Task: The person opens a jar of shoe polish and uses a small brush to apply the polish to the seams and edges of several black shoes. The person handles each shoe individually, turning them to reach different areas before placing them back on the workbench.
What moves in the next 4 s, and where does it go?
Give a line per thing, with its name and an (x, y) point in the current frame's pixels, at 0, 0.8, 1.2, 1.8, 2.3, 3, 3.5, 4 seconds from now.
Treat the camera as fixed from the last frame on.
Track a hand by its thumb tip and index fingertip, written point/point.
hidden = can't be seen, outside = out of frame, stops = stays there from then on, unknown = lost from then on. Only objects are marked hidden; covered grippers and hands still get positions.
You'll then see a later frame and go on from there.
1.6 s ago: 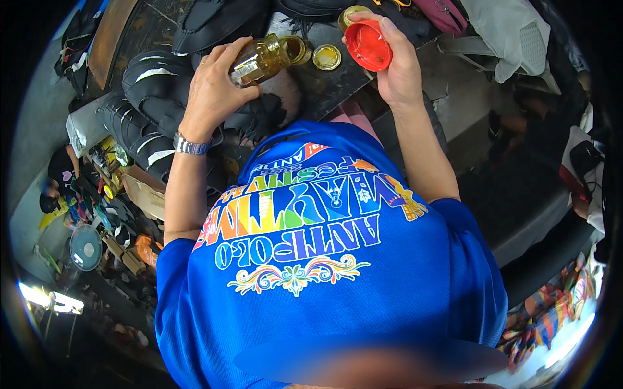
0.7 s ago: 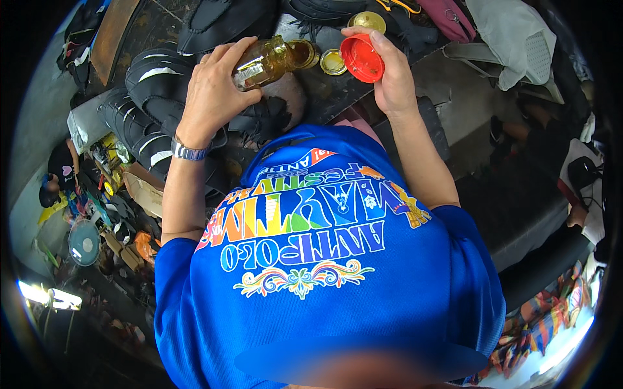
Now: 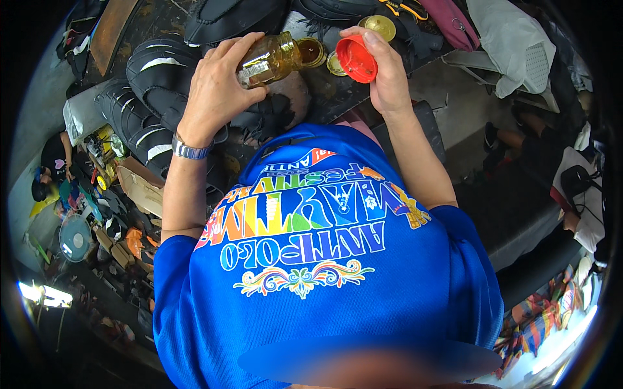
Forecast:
large glass jar of amber glue: (269, 60) (272, 59) (273, 66) (260, 68) (261, 74) (280, 85) (257, 88) (191, 129)
red jar lid: (356, 58) (326, 40) (296, 44) (311, 49) (312, 54) (286, 64) (260, 67) (184, 117)
left hand: (257, 85)/(262, 36) (273, 88)/(266, 40) (288, 91)/(263, 49) (276, 98)/(243, 50) (278, 101)/(246, 56) (303, 107)/(286, 59) (286, 108)/(264, 65) (226, 136)/(175, 100)
right hand: (370, 36)/(344, 31) (325, 28)/(320, 22) (289, 37)/(291, 26) (305, 46)/(308, 33) (305, 46)/(310, 31) (279, 70)/(273, 47) (249, 71)/(249, 53) (181, 132)/(164, 97)

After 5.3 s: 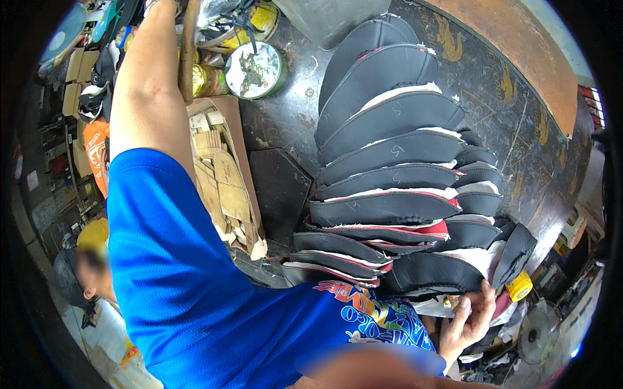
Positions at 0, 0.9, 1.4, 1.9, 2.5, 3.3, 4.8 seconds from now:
yellow metal jar lid: hidden (456, 311) (456, 311) (456, 311) (456, 311) (451, 309) (437, 325)
right hand: (463, 300)/(483, 282) (483, 336)/(504, 336) (405, 307)/(407, 300) (416, 314)/(414, 315) (411, 318)/(416, 316) (447, 301)/(452, 298) (431, 315)/(458, 308)

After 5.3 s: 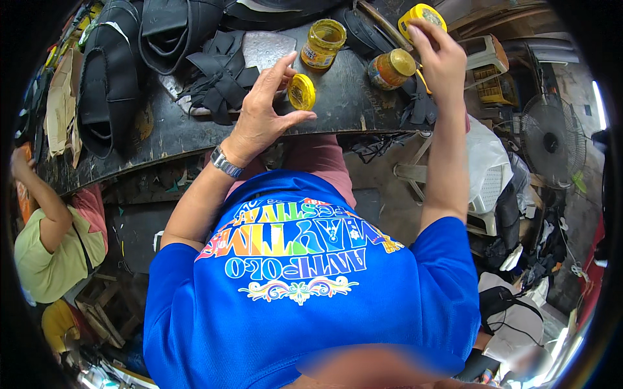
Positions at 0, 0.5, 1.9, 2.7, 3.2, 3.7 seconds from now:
yellow metal jar lid: (301, 92) (300, 95) (293, 100) (355, 87) stops
wooden-handled hammer: (382, 23) (373, 15) (350, 94) (372, 108) (361, 101) (361, 101)
stack of black straps with reddish edges: hidden hidden (422, 106) (422, 106) (422, 106) (421, 94)
left hand: (311, 115)/(299, 58) (308, 119)/(298, 74) (293, 112)/(285, 78) (356, 101)/(352, 71) (320, 105)/(323, 87) (293, 117)/(296, 104)
right hand: (408, 37)/(410, 26) (380, 25)/(377, 15) (364, 109)/(365, 93) (390, 119)/(398, 106) (421, 106)/(438, 95) (420, 104)/(426, 100)

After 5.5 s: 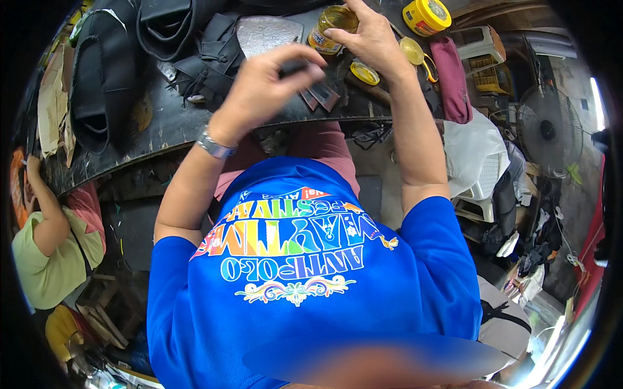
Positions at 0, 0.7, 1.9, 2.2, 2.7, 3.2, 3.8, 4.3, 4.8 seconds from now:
small open jar with yellow label: (332, 30) (393, 77) (361, 59) stops
black strap with reddish edges: (295, 68) (340, 82) (320, 118) (313, 123) (294, 134) (289, 145) (285, 144) (285, 145) (291, 113)
left hand: (308, 73)/(315, 61) (345, 82)/(341, 68) (315, 117)/(322, 110) (310, 117)/(314, 111) (305, 112)/(310, 109) (311, 127)/(323, 126) (304, 127)/(316, 132) (304, 128)/(316, 128) (295, 85)/(311, 77)
right hand: (328, 30)/outside (386, 92)/(442, 73) (361, 104)/(363, 81) (356, 96)/(360, 82) (359, 106)/(362, 84) (338, 123)/(314, 110) (335, 127)/(320, 122) (326, 119)/(303, 115) (341, 128)/(364, 80)

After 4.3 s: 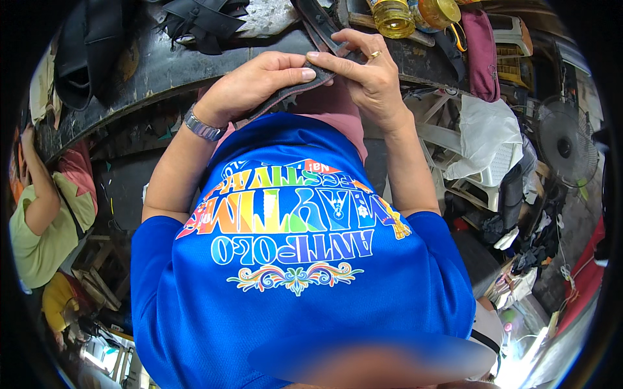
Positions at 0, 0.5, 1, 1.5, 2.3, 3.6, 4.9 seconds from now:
black strap with reddish edges: (287, 93) (298, 54) (320, 51) (304, 42) (297, 43) (285, 38) outside
left hand: (312, 75)/(326, 78) (304, 25)/(325, 20) (322, 63)/(327, 60) (316, 53)/(323, 48) (315, 48)/(322, 37) (299, 45)/(307, 38) (293, 8)/outside
right hand: (338, 68)/(312, 59) (357, 78)/(391, 25) (352, 72)/(373, 23) (376, 56)/(391, 27) (361, 81)/(344, 49) (384, 69)/(374, 51) (361, 81)/(352, 58)

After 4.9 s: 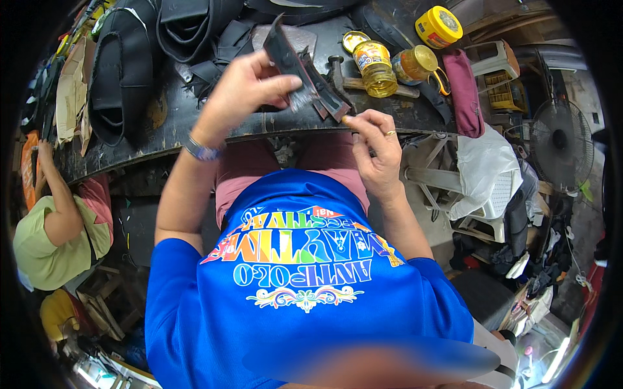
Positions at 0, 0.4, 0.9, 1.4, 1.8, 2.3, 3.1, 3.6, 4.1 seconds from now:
black strap with reddish edges: (288, 63) (311, 25) (326, 24) (326, 24) hidden hidden hidden hidden hidden
stack of black straps with reddish edges: (324, 92) (324, 92) (324, 92) (324, 92) (325, 92) (326, 94) (343, 89) stops
black strap with reddish edges: hidden hidden hidden hidden hidden hidden hidden (334, 125) (387, 145)
left hand: (296, 79)/(298, 69) (302, 33)/(287, 31) (309, 38)/(302, 30) (313, 93)/(306, 81) (309, 89)/(299, 61) (307, 83)/(299, 59) (303, 79)/(295, 51) (345, 127)/(351, 119) (371, 143)/(388, 123)
right hand: (356, 138)/(346, 119) (355, 139)/(354, 112) (369, 125)/(372, 100) (364, 113)/(375, 89) (396, 136)/(411, 99) (372, 121)/(399, 86) (418, 114)/(456, 93) (447, 114)/(472, 100) (392, 138)/(420, 91)

